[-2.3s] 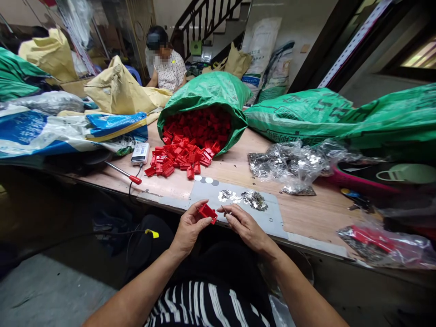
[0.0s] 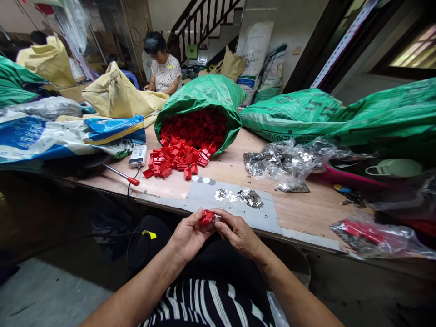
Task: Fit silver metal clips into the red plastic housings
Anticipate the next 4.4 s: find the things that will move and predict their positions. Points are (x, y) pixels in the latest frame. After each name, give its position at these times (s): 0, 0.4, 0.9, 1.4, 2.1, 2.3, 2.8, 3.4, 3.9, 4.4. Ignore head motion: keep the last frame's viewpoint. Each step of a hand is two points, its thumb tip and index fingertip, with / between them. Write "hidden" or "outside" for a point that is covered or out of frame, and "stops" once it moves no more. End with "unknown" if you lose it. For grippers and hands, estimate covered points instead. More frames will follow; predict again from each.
red plastic housing: (207, 218) (211, 223) (233, 241) hidden hidden hidden hidden hidden hidden hidden
red plastic housing: (187, 174) (187, 174) (187, 174) (187, 174) (187, 174) (187, 174) (197, 216) (203, 222) stops
yellow-handled pick tool: hidden hidden (250, 247) hidden hidden hidden (212, 222) (220, 219) (227, 217) (218, 222)
silver metal clip: hidden hidden hidden hidden hidden hidden hidden (232, 205) (215, 217) (212, 221)
left hand: (203, 208)/(208, 212) (206, 211)/(211, 216) (222, 236)/(224, 235) (219, 234)/(218, 233) (212, 231)/(212, 230) (211, 228)/(211, 228) (205, 221)/(195, 206) (213, 227)/(208, 215) stops
right hand: (216, 222)/(207, 212) (220, 219)/(211, 220) (235, 247)/(236, 243) (282, 254)/(283, 254) (196, 195)/(192, 185) (187, 189)/(183, 181) (204, 229)/(196, 221) (232, 207)/(231, 207) (220, 217)/(219, 219) (216, 224)/(211, 224)

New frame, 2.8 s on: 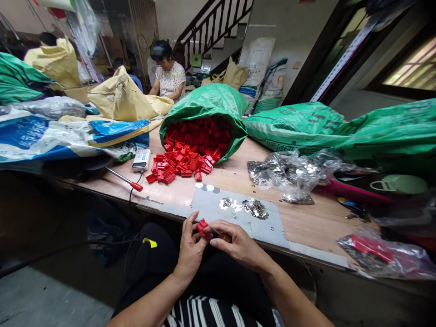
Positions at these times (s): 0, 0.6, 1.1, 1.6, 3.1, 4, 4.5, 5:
red plastic housing: (203, 227) (209, 233) (209, 232) (210, 235) (215, 241) (213, 234) (208, 229) (211, 228)
yellow-handled pick tool: (219, 234) (227, 231) (233, 229) (224, 233) (232, 235) hidden hidden (228, 228)
silver metal clip: hidden (236, 215) (221, 228) (218, 232) hidden hidden hidden hidden
silver metal clip: hidden hidden hidden hidden hidden hidden (237, 196) (219, 228)
left hand: (210, 232)/(200, 215) (218, 239)/(212, 226) (217, 237)/(212, 225) (217, 241)/(213, 226) (221, 247)/(220, 233) (218, 239)/(212, 227) (212, 233)/(207, 216) (212, 232)/(208, 213)
right hand: (210, 241)/(202, 233) (237, 218)/(236, 217) (227, 229)/(225, 231) (222, 236)/(217, 236) (221, 239)/(226, 236) (241, 203)/(240, 204) (239, 201)/(236, 200) (220, 231)/(218, 232)

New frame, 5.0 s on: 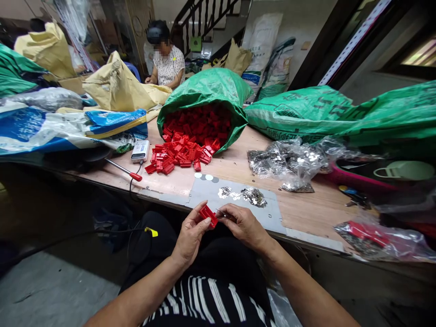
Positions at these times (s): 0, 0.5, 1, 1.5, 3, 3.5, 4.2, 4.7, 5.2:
red plastic housing: (208, 215) (211, 218) (218, 220) (216, 223) (221, 232) (223, 231) (212, 213) (212, 208) (211, 207)
yellow-handled pick tool: (225, 215) (228, 219) (235, 221) (245, 233) hidden hidden (301, 257) (224, 214) (221, 214)
left hand: (210, 219)/(206, 201) (213, 220)/(211, 204) (222, 229)/(219, 211) (219, 227)/(211, 211) (228, 239)/(218, 217) (227, 238)/(221, 219) (218, 219)/(212, 207) (216, 214)/(219, 198) (216, 213)/(219, 200)
right hand: (218, 218)/(216, 219) (217, 228)/(220, 225) (224, 229)/(231, 224) (233, 232)/(233, 231) unknown

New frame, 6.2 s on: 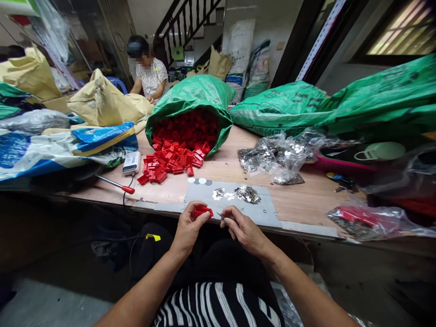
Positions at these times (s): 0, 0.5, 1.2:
red plastic housing: (202, 212) (210, 218) (214, 223)
yellow-handled pick tool: (224, 217) (227, 221) (231, 226)
left hand: (209, 212)/(205, 206) (203, 211)/(210, 212) (209, 214)/(212, 217)
right hand: (225, 217)/(221, 217) (219, 224)/(211, 212) (217, 227)/(215, 219)

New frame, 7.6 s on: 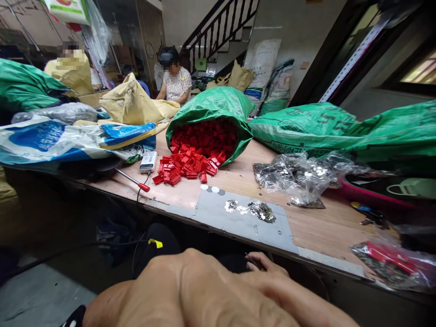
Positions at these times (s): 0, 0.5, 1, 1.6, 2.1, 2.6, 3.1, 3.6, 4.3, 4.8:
red plastic housing: (203, 178) (203, 178) (204, 176) (210, 225) (214, 231) (213, 226) (213, 223) (217, 228) (221, 237) (223, 239)
yellow-handled pick tool: hidden hidden hidden (229, 241) (235, 232) (240, 224) (244, 216) (233, 224) (239, 227) (241, 235)
silver metal clip: hidden hidden hidden hidden hidden (248, 208) (233, 217) (224, 224) hidden hidden

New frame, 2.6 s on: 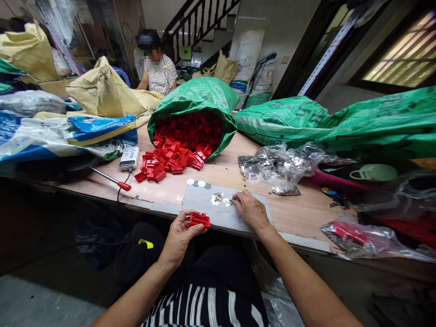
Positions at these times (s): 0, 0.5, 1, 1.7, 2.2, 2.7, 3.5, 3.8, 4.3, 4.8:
red plastic housing: (200, 220) (199, 217) (203, 222) (207, 230) (209, 232) (213, 237) (200, 222) (199, 223) (200, 213) (204, 210)
yellow-handled pick tool: (224, 216) (229, 208) (218, 217) (223, 219) (225, 226) (228, 232) hidden hidden (226, 195) (218, 214)
silver metal clip: (233, 200) (218, 209) (210, 218) hidden hidden hidden hidden hidden hidden hidden
silver metal clip: hidden hidden hidden hidden hidden hidden hidden (214, 200) (218, 198) (212, 215)
left hand: (203, 224)/(199, 214) (206, 223)/(201, 210) (208, 226)/(206, 212) (210, 234)/(213, 219) (214, 236)/(214, 224) (218, 245)/(217, 230) (201, 223)/(198, 213) (199, 222)/(196, 210) (200, 215)/(198, 200) (206, 211)/(203, 196)
right hand: (235, 199)/(234, 200) (223, 209)/(222, 209) (213, 219)/(209, 219) (211, 222)/(217, 221) (216, 228)/(217, 224) (222, 237)/(221, 232) (223, 202)/(220, 201) (217, 200)/(214, 200) (218, 198)/(219, 201) (214, 216)/(215, 219)

